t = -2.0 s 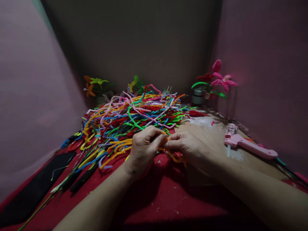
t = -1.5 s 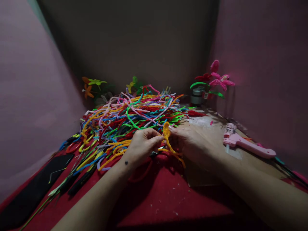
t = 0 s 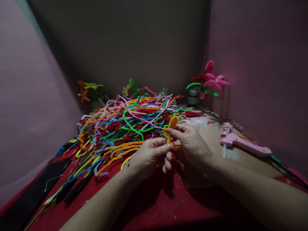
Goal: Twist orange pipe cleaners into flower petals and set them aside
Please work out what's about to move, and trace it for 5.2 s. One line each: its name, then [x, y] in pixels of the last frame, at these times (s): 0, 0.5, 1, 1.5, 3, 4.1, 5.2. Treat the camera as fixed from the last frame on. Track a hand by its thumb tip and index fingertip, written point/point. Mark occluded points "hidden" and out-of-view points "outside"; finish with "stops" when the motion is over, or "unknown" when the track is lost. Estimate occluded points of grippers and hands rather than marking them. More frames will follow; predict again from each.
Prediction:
orange pipe cleaner petal: [172, 126] [171, 123] [180, 116] [179, 118] [171, 132] [172, 129] [173, 127]
left hand: [173, 145]/[172, 150] [171, 143]/[169, 152] [180, 152]/[179, 159] [181, 141]/[176, 147] [169, 134]/[168, 137] [171, 135]/[172, 140] [170, 134]/[172, 140]
right hand: [166, 129]/[166, 132] [167, 126]/[167, 129] [175, 118]/[179, 125] [175, 120]/[179, 127] [172, 137]/[170, 138] [171, 133]/[171, 135] [173, 132]/[174, 134]

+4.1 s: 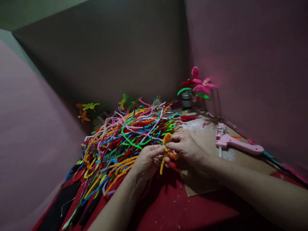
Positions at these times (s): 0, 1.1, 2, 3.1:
orange pipe cleaner petal: [167, 142] [167, 141] [168, 139] [171, 135]
left hand: [167, 148]/[169, 152] [166, 148]/[168, 153] [170, 147]/[170, 155] [170, 141]/[168, 144]
right hand: [166, 147]/[166, 148] [167, 147]/[168, 148] [167, 140]/[168, 142] [169, 151]/[162, 145]

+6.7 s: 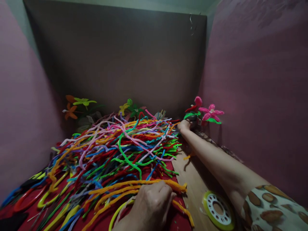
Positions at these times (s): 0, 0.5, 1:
pink pipe cleaner flowers in a small vase: hidden [196, 114] [181, 124]

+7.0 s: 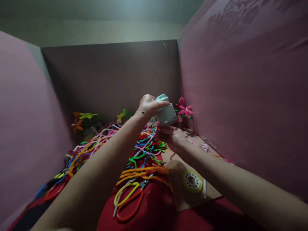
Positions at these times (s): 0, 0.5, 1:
glass jar with mint sleeve: [166, 114] [158, 123] [143, 130]
mint green jar lid: [162, 100] [154, 106] [138, 112]
left hand: [168, 103]/[160, 106] [162, 110]/[152, 112] [148, 117]/[137, 119]
right hand: [160, 129]/[161, 127] [148, 146]/[148, 146] unknown

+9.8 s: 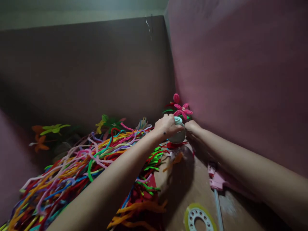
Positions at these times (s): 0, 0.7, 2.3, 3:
glass jar with mint sleeve: [177, 133] [187, 131] [181, 141] [181, 141]
mint green jar lid: [176, 121] [186, 122] [180, 133] [180, 133]
long orange pipe cleaner: hidden hidden [124, 209] [120, 192]
left hand: [183, 127]/[175, 119] [193, 126]/[181, 120] [110, 216]/[111, 222] [75, 204]/[83, 204]
right hand: [178, 119]/[180, 121] [240, 159]/[226, 146] [136, 204]/[137, 209] [145, 195]/[143, 197]

